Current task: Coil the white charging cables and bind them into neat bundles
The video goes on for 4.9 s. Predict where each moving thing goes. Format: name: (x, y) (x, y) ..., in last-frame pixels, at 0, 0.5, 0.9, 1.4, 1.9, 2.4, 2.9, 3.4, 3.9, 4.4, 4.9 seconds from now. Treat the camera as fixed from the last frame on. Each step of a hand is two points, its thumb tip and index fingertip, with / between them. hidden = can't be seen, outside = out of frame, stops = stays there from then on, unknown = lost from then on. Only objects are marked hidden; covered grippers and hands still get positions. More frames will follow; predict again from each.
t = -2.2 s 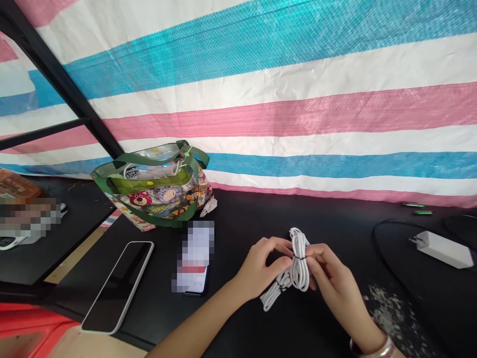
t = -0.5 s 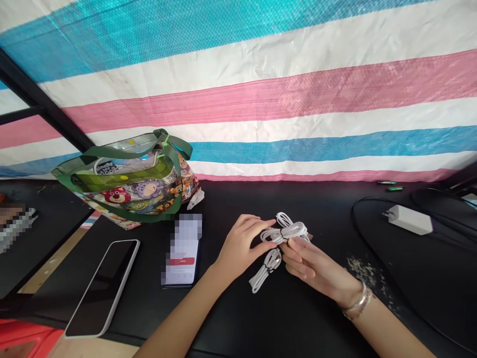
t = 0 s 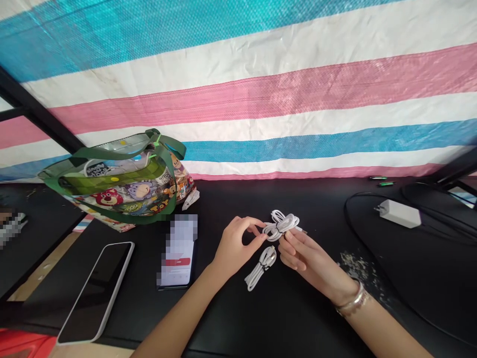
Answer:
white charging cable: (280, 229) (277, 234) (277, 237) (273, 244) (267, 258) (264, 254) (265, 250) (268, 246) (278, 255) (280, 241) (281, 246)
left hand: (261, 233)/(265, 228) (260, 229)/(268, 227) (257, 226)/(260, 219) (255, 225)/(259, 218) (264, 232)/(268, 231) (265, 226)/(273, 223) (271, 237)/(273, 225) (270, 239)/(270, 219) (270, 254)/(305, 260) (271, 249)/(300, 273) (266, 233)/(272, 240)
right hand: (282, 230)/(291, 248) (280, 236)/(284, 249) (279, 238)/(283, 248) (266, 245)/(273, 250) (260, 250)/(267, 257) (264, 244)/(268, 256) (265, 242)/(269, 252) (268, 239)/(273, 247) (275, 232)/(279, 241) (284, 227)/(283, 238) (283, 232)/(285, 241)

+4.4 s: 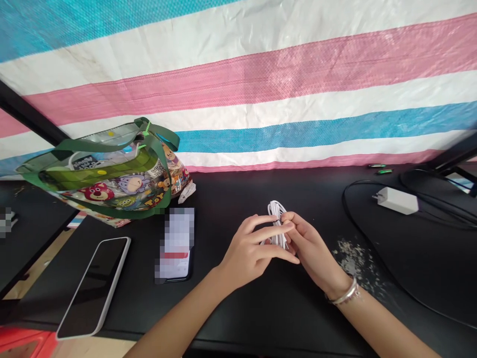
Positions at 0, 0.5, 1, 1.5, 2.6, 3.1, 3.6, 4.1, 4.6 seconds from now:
white charging cable: (278, 232) (279, 236) (269, 227) (265, 223) (243, 216) (243, 215) (240, 218) stops
left hand: (269, 240)/(298, 262) (264, 224)/(270, 231) (270, 235)/(271, 225) (265, 230)/(267, 219) (246, 220)/(243, 211) (242, 217)/(243, 214) (251, 224)/(258, 229) (269, 258)/(275, 261) (264, 247)/(271, 250)
right hand: (282, 218)/(282, 228) (281, 222)/(284, 232) (274, 226)/(277, 234) (273, 226)/(276, 232) (280, 227)/(273, 229) (282, 230)/(273, 235) (286, 229)/(281, 232) (285, 232)/(283, 236) (285, 233)/(284, 236)

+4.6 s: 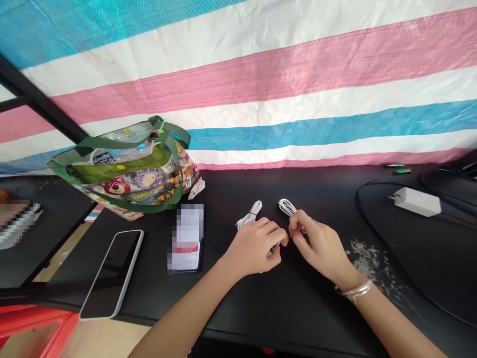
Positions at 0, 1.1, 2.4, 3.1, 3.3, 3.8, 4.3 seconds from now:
white charging cable: (271, 251) (269, 240) (268, 230) (270, 225) stops
left hand: (273, 243)/(280, 247) (273, 234)/(277, 239) (265, 252)/(279, 241) (275, 234)/(276, 237) (280, 235)/(277, 241) (285, 240)/(281, 245) (283, 240)/(281, 243)
right hand: (296, 230)/(295, 233) (297, 227)/(295, 232) (292, 231)/(290, 234) (285, 235)/(282, 237) (284, 238)/(281, 241) (281, 246)/(283, 251) (277, 245)/(280, 250)

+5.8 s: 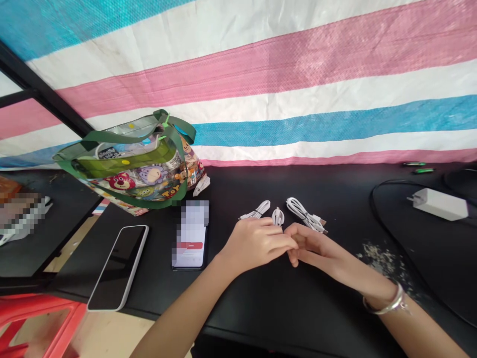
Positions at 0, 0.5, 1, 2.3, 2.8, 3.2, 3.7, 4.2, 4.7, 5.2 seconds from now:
white charging cable: (278, 221) (278, 221) (277, 224) (280, 228) (277, 237) (278, 238) (297, 240) (290, 232) (281, 224) (288, 229)
black twist tie: hidden hidden hidden (286, 227) (287, 235) (289, 237) (306, 222) (338, 212) (340, 217) (340, 217)
left hand: (293, 239)/(288, 246) (291, 241)/(288, 243) (280, 228)/(286, 234) (274, 238)/(275, 238) (271, 229)/(281, 235) (273, 229)/(282, 237) (284, 237)/(289, 248) (279, 232)/(286, 244) (273, 216)/(279, 215) (279, 220)/(285, 218)
right hand: (284, 247)/(289, 252) (286, 244)/(290, 251) (294, 229)/(293, 233) (300, 227)/(292, 236) (293, 231)/(286, 233) (294, 230)/(289, 236) (313, 220)/(307, 224) (336, 211)/(333, 214) (302, 218)/(291, 214) (294, 220)/(290, 225)

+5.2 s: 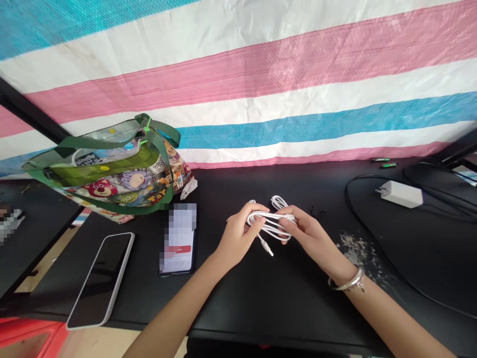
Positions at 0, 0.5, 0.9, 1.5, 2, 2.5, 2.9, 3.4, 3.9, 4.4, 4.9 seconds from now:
white charging cable: (271, 226) (285, 220) (272, 213) (266, 219) (262, 218) (262, 222) (263, 223) (269, 229) (274, 231) (276, 225) (272, 228)
left hand: (263, 218)/(268, 216) (261, 216)/(270, 218) (255, 209)/(262, 209) (261, 208)/(263, 209) (267, 211)/(249, 210) (268, 213)/(251, 216) (270, 216)/(252, 216) (280, 226)/(264, 222) (280, 220)/(264, 221) (271, 219)/(269, 220) (270, 225)/(272, 221)
right hand: (274, 218)/(273, 222) (318, 191)/(310, 202) (303, 200)/(292, 210) (282, 211)/(276, 215) (283, 216)/(281, 220) (284, 222)/(280, 230) (281, 225)/(280, 232) (278, 226)/(273, 224) (276, 224)/(268, 229) (278, 218)/(269, 224) (277, 221)/(265, 222)

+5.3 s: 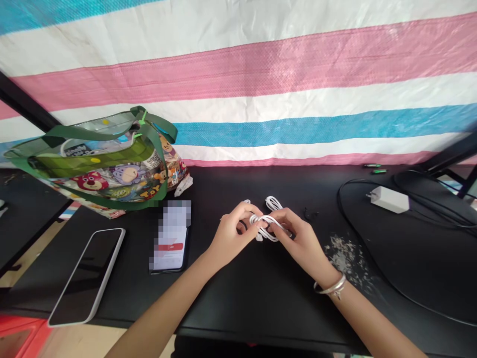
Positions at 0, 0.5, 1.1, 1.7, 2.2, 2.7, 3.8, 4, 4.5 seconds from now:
white charging cable: (265, 226) (267, 229) (268, 227) (270, 209) (269, 209) (271, 230) (266, 231) stops
left hand: (263, 222)/(261, 221) (268, 228)/(265, 223) (262, 219)/(263, 216) (237, 195)/(237, 195) (242, 200)/(238, 196) (269, 225)/(274, 218) (268, 220)/(267, 219) (267, 222)/(265, 218) (268, 229)/(275, 224)
right hand: (269, 222)/(265, 224) (263, 224)/(262, 229) (271, 216)/(260, 221) (324, 191)/(307, 195) (345, 193)/(328, 194) (276, 215)/(262, 217) (269, 221)/(263, 225) (270, 220)/(263, 224) (269, 223)/(258, 225)

